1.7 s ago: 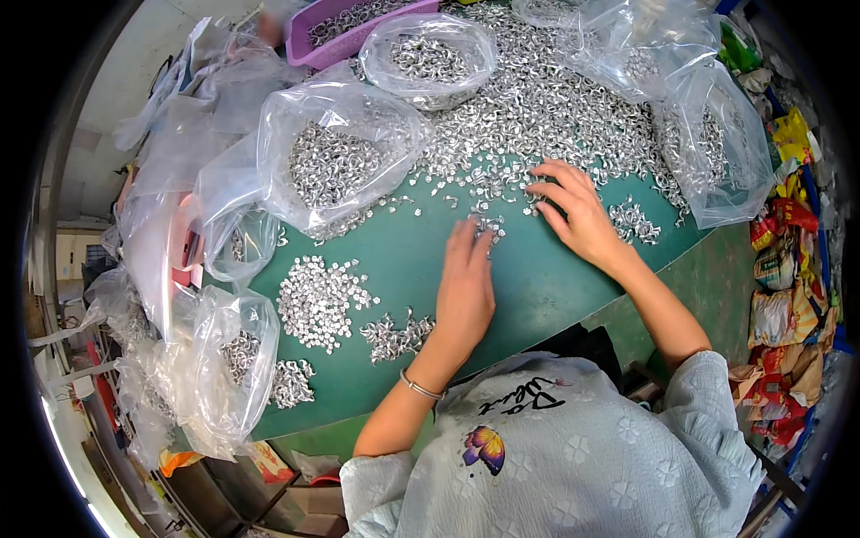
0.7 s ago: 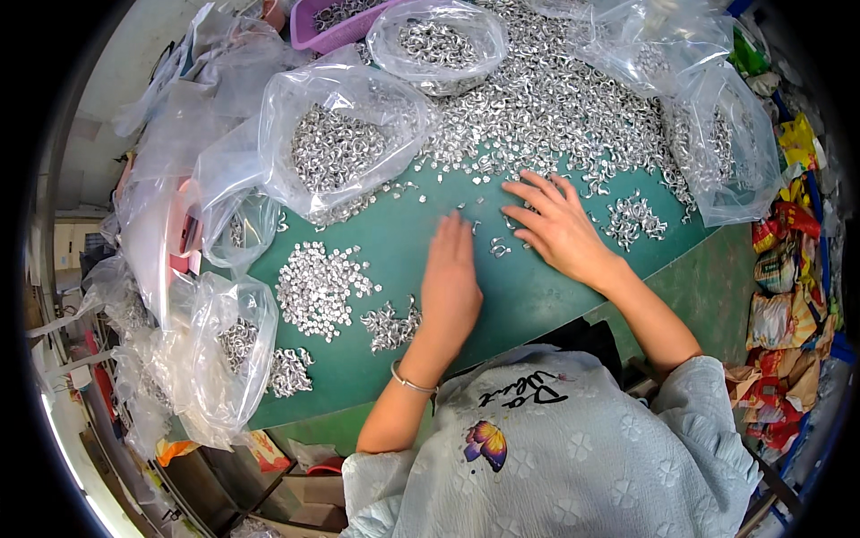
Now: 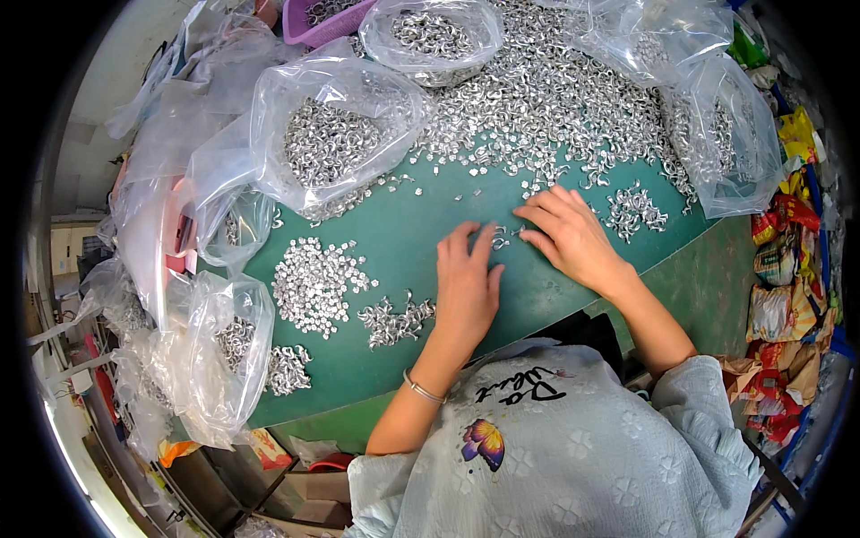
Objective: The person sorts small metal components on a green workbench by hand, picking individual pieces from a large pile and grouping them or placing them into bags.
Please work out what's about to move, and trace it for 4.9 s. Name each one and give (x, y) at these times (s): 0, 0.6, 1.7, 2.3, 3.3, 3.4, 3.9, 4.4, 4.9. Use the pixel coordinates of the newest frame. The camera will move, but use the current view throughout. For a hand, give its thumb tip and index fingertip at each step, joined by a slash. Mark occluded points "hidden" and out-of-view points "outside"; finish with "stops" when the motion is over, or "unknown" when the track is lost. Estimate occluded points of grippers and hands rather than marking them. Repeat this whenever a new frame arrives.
few small silver metal clips: (500, 238) (500, 238) (493, 249) (487, 259) (488, 290) (487, 293) (475, 286) (471, 295) (468, 304)
left hand: (490, 265)/(491, 223) (494, 258)/(489, 219) (497, 263)/(499, 239) (495, 275)/(498, 259) (494, 310)/(484, 280) (500, 315)/(488, 280) (485, 301)/(485, 284) (490, 288)/(488, 275) (481, 308)/(467, 280)
right hand: (528, 238)/(520, 220) (521, 244)/(519, 228) (555, 219)/(546, 195) (533, 239)/(531, 229) (510, 291)/(510, 283) (504, 294)/(503, 282) (517, 253)/(518, 242) (524, 256)/(525, 245) (513, 267)/(508, 244)

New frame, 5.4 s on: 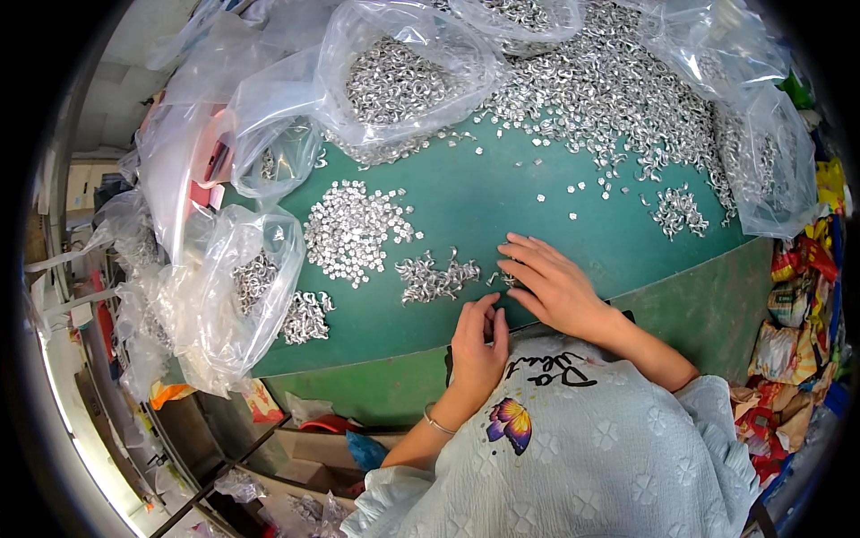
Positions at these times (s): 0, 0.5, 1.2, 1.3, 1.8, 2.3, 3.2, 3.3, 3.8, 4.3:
small heap of curved silver metal pieces: (679, 211) (679, 211) (679, 211) (679, 211) (663, 211) (674, 218) (671, 217) (665, 220) (664, 232) (633, 278)
few small silver metal clips: (507, 280) (521, 269) hidden hidden hidden hidden hidden hidden hidden hidden
left hand: (499, 312)/(495, 296) (492, 298)/(488, 280) (484, 308)/(488, 294) (485, 307)/(490, 292) (487, 306)/(496, 293) (525, 308)/(531, 297) (651, 280)/(665, 248) (644, 320)/(655, 297) (630, 261)/(654, 274) (612, 257)/(644, 250)
right hand: (512, 293)/(504, 269) (522, 291)/(519, 247) (541, 268)/(547, 260) (565, 259)/(573, 251) (642, 211)/(658, 201) (655, 215)/(663, 203) (659, 220)/(660, 185) (649, 228)/(649, 191) (641, 249)/(638, 219) (632, 300)/(629, 277)

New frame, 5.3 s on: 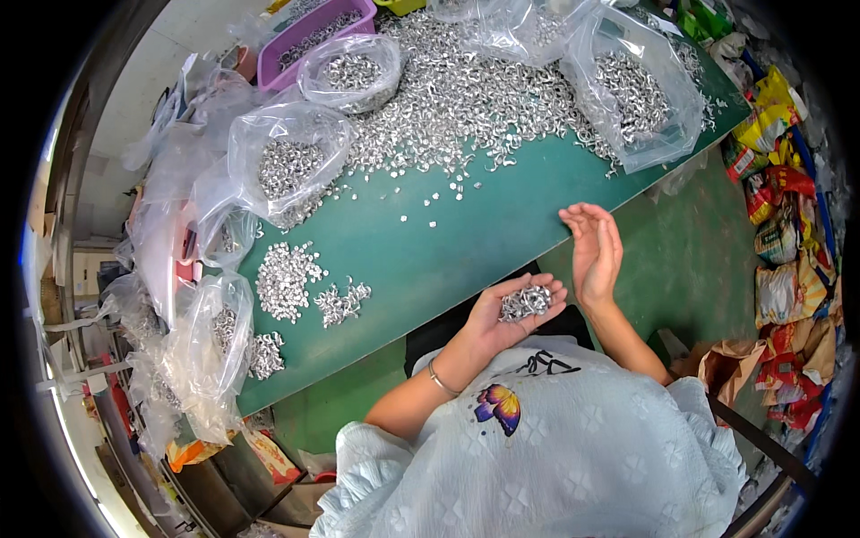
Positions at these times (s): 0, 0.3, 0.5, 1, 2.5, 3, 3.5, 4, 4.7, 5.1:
small heap of curved silver metal pieces: (525, 303) (489, 261) (460, 252) (427, 232) hidden hidden hidden hidden hidden hidden
small heap of silver metal hooks: (343, 303) (343, 303) (343, 303) (343, 303) (343, 303) (356, 290) (360, 298) (364, 296) (355, 308) (384, 331)
left hand: (522, 274)/(545, 275) (472, 232)/(501, 210) (443, 225)/(467, 203) (419, 208)/(432, 197) (417, 93)/(400, 78) (353, 301)/(334, 286) (399, 352)/(412, 340) (419, 334)/(445, 320) (399, 323)/(454, 317) (395, 316)/(423, 299)
right hand: (603, 217)/(580, 204) (583, 216)/(557, 207) (560, 212)/(535, 206) (541, 194)/(524, 186) (537, 192)/(525, 191) (376, 287)/(354, 261) (357, 277)/(340, 263) (365, 258)/(350, 254) (358, 305)/(344, 298) (408, 342)/(384, 339)

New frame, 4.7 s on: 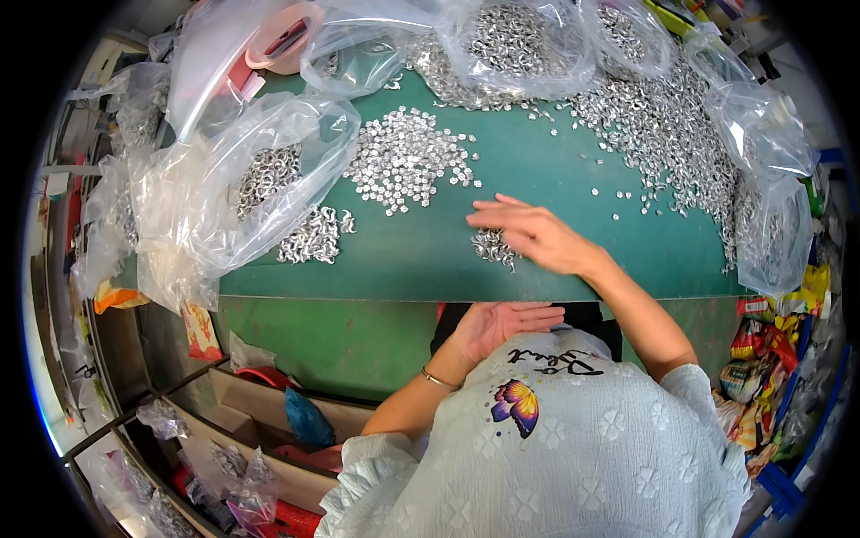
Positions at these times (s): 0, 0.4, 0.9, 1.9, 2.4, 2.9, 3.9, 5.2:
small heap of silver metal hooks: (494, 246) (499, 282) hidden hidden hidden hidden hidden hidden
left hand: (505, 282)/(552, 303) (487, 267)/(539, 270) (522, 292)/(539, 301) (483, 19)/(477, 7) (586, 114)/(581, 94) (637, 118)/(638, 90) (611, 183)/(622, 141) (580, 224)/(603, 190)
right hand: (497, 244)/(473, 224) (508, 307)/(484, 290) (516, 357)/(503, 346) (600, 246)/(596, 237) (590, 240)/(592, 229) (653, 146)/(677, 129) (611, 214)/(632, 169) (626, 225)/(642, 185)

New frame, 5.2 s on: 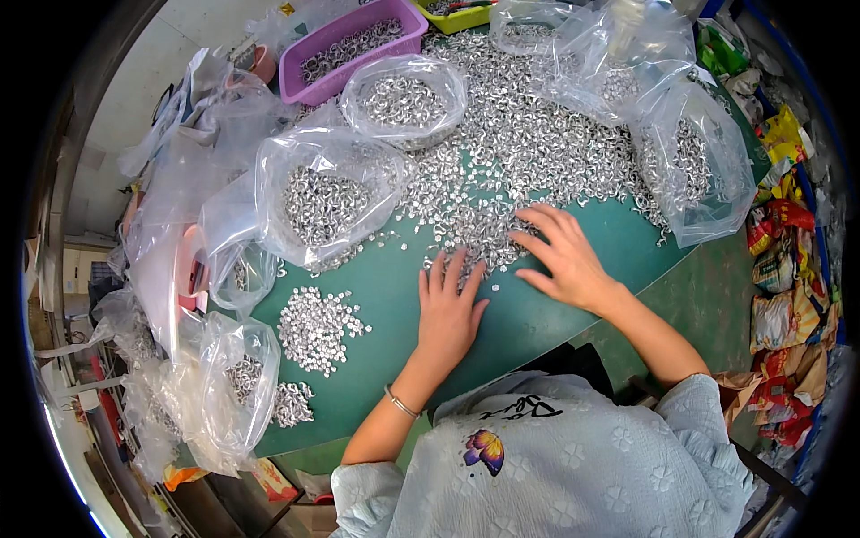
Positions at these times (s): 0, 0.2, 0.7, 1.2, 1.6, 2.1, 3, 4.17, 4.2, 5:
pinch of silver metal parts: hidden hidden (565, 191) (574, 189) (562, 206) (475, 244) hidden hidden hidden hidden
left hand: (481, 297)/(481, 258) (464, 272)/(469, 243) (427, 232)/(423, 216) (427, 237)/(422, 204) (421, 255)/(415, 209) (447, 258)/(434, 207) (451, 231)/(450, 209) (531, 242)/(544, 209) (529, 244)/(542, 211) (444, 273)/(446, 262)
right hand: (519, 276)/(511, 232) (505, 259)/(496, 230) (554, 192)/(555, 187) (575, 186)/(569, 181) (567, 202)/(554, 194) (467, 248)/(472, 243) (608, 198)/(613, 202) (627, 215)/(636, 210) (627, 213)/(637, 209) (547, 228)/(531, 233)

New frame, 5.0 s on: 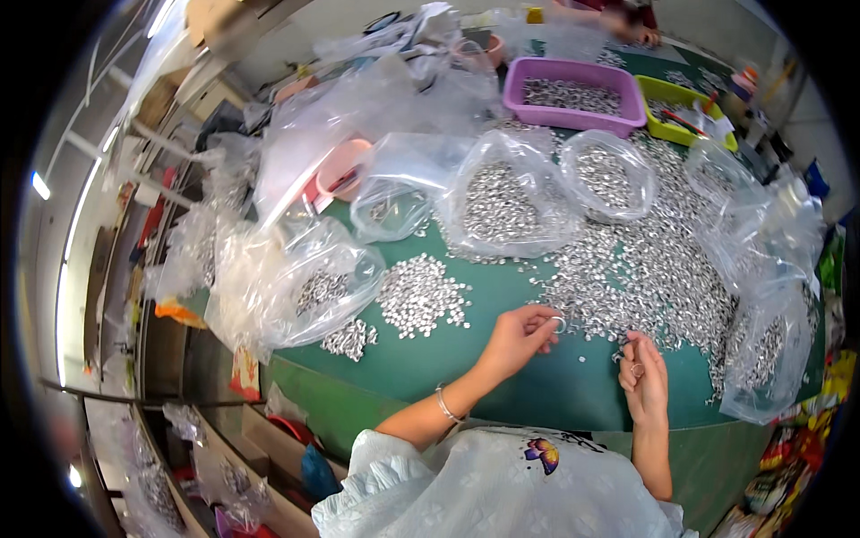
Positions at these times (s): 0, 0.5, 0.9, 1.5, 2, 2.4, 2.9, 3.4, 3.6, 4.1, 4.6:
small silver metal piece: hidden hidden hidden hidden hidden hidden (660, 274) (686, 268) (686, 267) (687, 275) (692, 280)
left hand: (554, 323)/(558, 315) (337, 273)/(331, 267) (404, 280)/(401, 265) (612, 333)/(627, 298) (658, 259)/(666, 230) (625, 282)/(638, 258) (586, 295)/(607, 277) (584, 296)/(605, 275) (584, 296)/(605, 276) (646, 275)/(654, 260) (658, 269)/(660, 258)
right hand: (643, 339)/(629, 335) (618, 363)/(612, 343) (598, 356)/(598, 329) (676, 317)/(671, 304) (678, 247)/(688, 233) (648, 277)/(660, 251) (652, 279)/(661, 262) (682, 271)/(677, 274) (681, 273)/(681, 275) (684, 275)/(682, 274) (686, 283)/(685, 275)

